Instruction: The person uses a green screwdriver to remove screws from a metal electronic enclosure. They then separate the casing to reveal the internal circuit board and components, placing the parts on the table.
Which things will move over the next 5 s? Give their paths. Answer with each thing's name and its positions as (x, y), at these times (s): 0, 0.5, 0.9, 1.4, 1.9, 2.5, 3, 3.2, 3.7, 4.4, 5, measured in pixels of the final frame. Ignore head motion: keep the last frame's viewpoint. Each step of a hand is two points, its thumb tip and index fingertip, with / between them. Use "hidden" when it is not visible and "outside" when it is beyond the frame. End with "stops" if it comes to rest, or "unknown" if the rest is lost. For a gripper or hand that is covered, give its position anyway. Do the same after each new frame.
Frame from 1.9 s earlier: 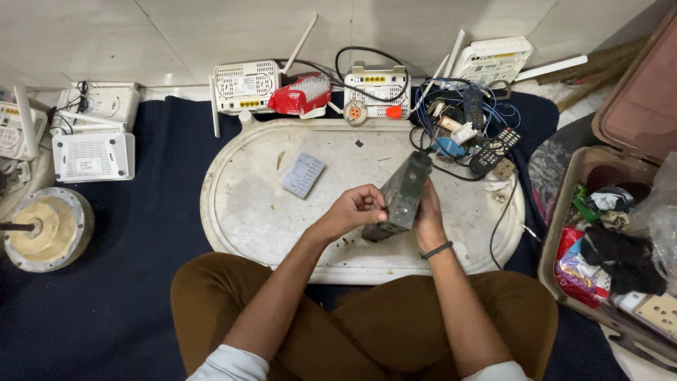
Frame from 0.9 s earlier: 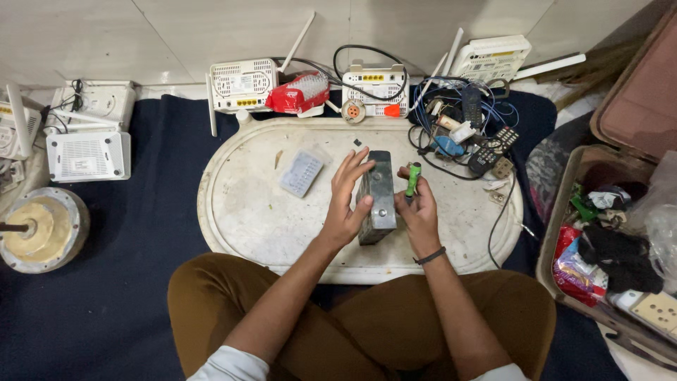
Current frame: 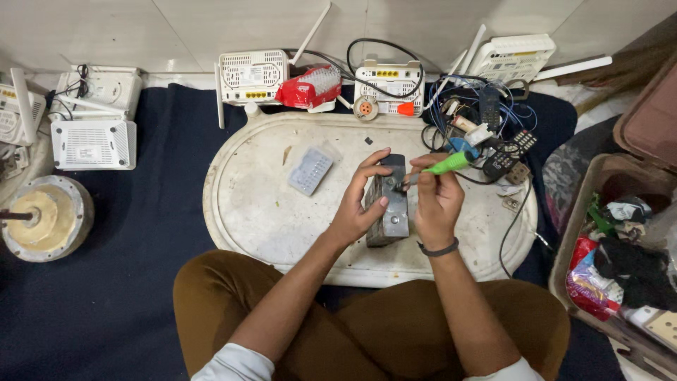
green screwdriver: (437, 169) (430, 165) (427, 163) (418, 150) (420, 154) (432, 156) (431, 154) (429, 154) (415, 155) (390, 165) (422, 149)
left hand: (387, 200)/(388, 174) (386, 202)/(390, 178) (389, 202)/(392, 179) (388, 202)/(391, 179) (388, 204)/(390, 182) (385, 174)/(388, 180) (390, 177)/(395, 176) (390, 178)/(395, 176) (389, 181)/(398, 170) (391, 180)/(399, 172) (384, 181)/(407, 160)
right hand: (423, 170)/(414, 163) (408, 166)/(411, 164) (403, 165)/(411, 162) (397, 156)/(402, 154) (398, 159)/(407, 154) (411, 160)/(415, 154) (408, 158)/(413, 155) (407, 158)/(412, 153) (393, 161)/(400, 154) (385, 173)/(379, 157) (414, 160)/(406, 145)

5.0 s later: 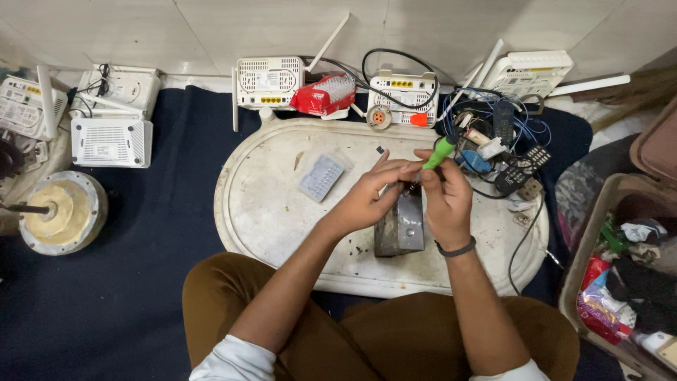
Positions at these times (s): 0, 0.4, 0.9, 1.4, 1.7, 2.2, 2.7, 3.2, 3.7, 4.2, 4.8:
green screwdriver: (434, 160) (439, 158) (432, 167) (422, 166) (421, 167) (425, 163) (424, 157) (421, 164) (434, 171) (438, 164) (449, 159)
left hand: (395, 190)/(418, 170) (407, 190)/(417, 183) (406, 193)/(413, 185) (408, 191)/(413, 186) (405, 192)/(412, 185) (406, 189)/(410, 181) (405, 189)/(412, 180) (406, 192)/(411, 182) (407, 193)/(410, 185) (407, 192)/(412, 183) (400, 195)/(416, 184)
right hand: (426, 171)/(417, 156) (435, 169)/(420, 156) (419, 179)/(423, 164) (421, 175)/(408, 165) (408, 180)/(423, 159) (418, 178)/(420, 159) (416, 174)/(414, 153) (412, 181)/(414, 164) (412, 182)/(415, 163) (423, 178)/(418, 168) (433, 171)/(426, 146)

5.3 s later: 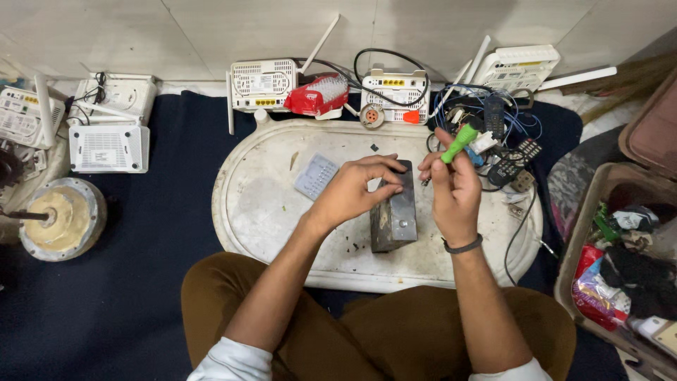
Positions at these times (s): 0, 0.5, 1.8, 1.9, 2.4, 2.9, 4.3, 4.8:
dark metal electronic enclosure: (392, 208) (395, 206) (411, 204) (412, 204) (414, 204) (415, 203) (395, 196) (396, 195)
green screwdriver: (451, 152) (426, 164) (452, 162) (456, 161) (461, 161) (466, 163) (422, 159) (423, 168)
left hand: (398, 192)/(399, 184) (383, 173)/(382, 167) (365, 250)/(362, 242) (364, 248)/(362, 242) (340, 243)/(340, 234) (352, 240)/(350, 226) (398, 229)/(378, 169) (399, 230)/(379, 167)
right hand: (435, 163)/(437, 135) (402, 182)/(411, 159) (430, 174)/(434, 156) (433, 172)/(436, 155) (439, 171)/(443, 154) (444, 173)/(446, 156) (407, 208)/(409, 167) (406, 210)/(411, 166)

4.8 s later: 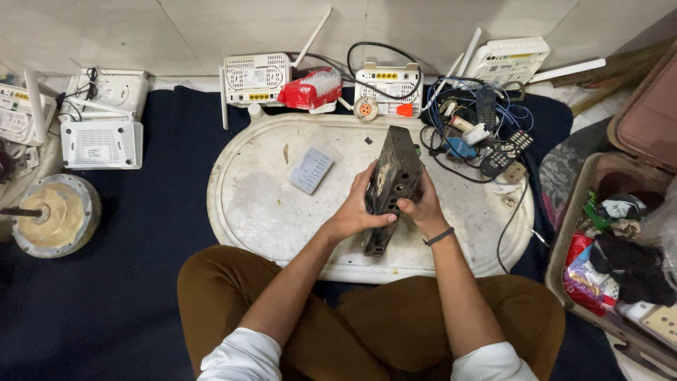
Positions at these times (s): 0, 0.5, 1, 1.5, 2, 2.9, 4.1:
dark metal electronic enclosure: (390, 187) (392, 187) (391, 180) (409, 185) (401, 199) (401, 206) (411, 205)
green screwdriver: (416, 160) (417, 168) (416, 174) (462, 160) (447, 154) (438, 154) hidden
narrow black front panel with green circuit board: hidden hidden hidden (379, 174) (373, 193) (370, 197) (359, 188)
left hand: (394, 222)/(373, 160) (387, 233)/(372, 154) (398, 226)/(357, 152) (386, 190)/(373, 156) (384, 186)/(388, 177) (375, 179)/(389, 189) (347, 163)/(374, 171)
right hand: (400, 201)/(404, 158) (399, 234)/(412, 165) (409, 223)/(407, 169) (441, 182)/(447, 162) (454, 169)/(435, 162) (450, 165)/(426, 164) (459, 163)/(429, 164)

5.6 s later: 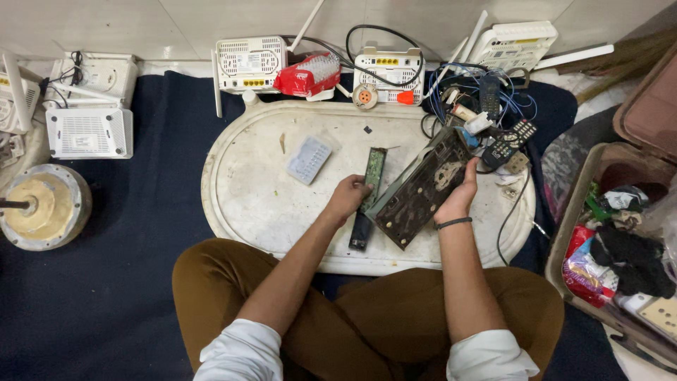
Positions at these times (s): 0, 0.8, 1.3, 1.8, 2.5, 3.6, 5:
dark metal electronic enclosure: (419, 189) (416, 194) (411, 201) (402, 196) (384, 175) (395, 171) (389, 159)
green screwdriver: hidden hidden hidden (450, 148) hidden hidden (421, 151)
narrow black front panel with green circuit board: (367, 198) (363, 197) (351, 214) stops
left hand: (371, 186)/(370, 183) (366, 190)/(354, 182) (396, 188)/(402, 180) (391, 184)/(404, 211) (390, 173)/(375, 175) (411, 194)/(365, 157) (388, 181)/(368, 155)
right hand: (477, 158)/(450, 150) (466, 158)/(438, 155) (462, 159)/(432, 161) (452, 155)/(425, 155) (396, 172)/(389, 157) (423, 166)/(411, 155) (417, 161)/(406, 149)

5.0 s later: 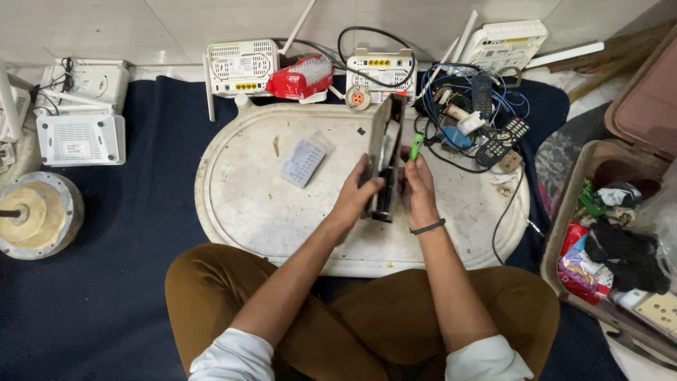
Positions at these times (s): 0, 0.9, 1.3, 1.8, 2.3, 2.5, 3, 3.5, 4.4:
dark metal electronic enclosure: (383, 159) (382, 172) (381, 173) (384, 173) (382, 173) (382, 173) (385, 172) (382, 172) (383, 167)
green screwdriver: (415, 150) (403, 166) (405, 167) (407, 167) (407, 167) (407, 166) (409, 165) (410, 165) (403, 158)
left hand: (381, 182)/(362, 155) (361, 186)/(387, 188) (362, 189)/(386, 191) (369, 191)/(392, 194) (367, 190)/(385, 193) (364, 188)/(387, 190) (370, 190)/(389, 194) (360, 187)/(385, 193) (371, 175)/(381, 165)
right hand: (410, 161)/(400, 148) (374, 176)/(398, 160) (376, 176)/(399, 162) (377, 174)/(402, 162) (380, 173)/(401, 160) (380, 173)/(401, 161) (380, 174)/(405, 159) (380, 173)/(406, 157) (398, 167)/(391, 158)

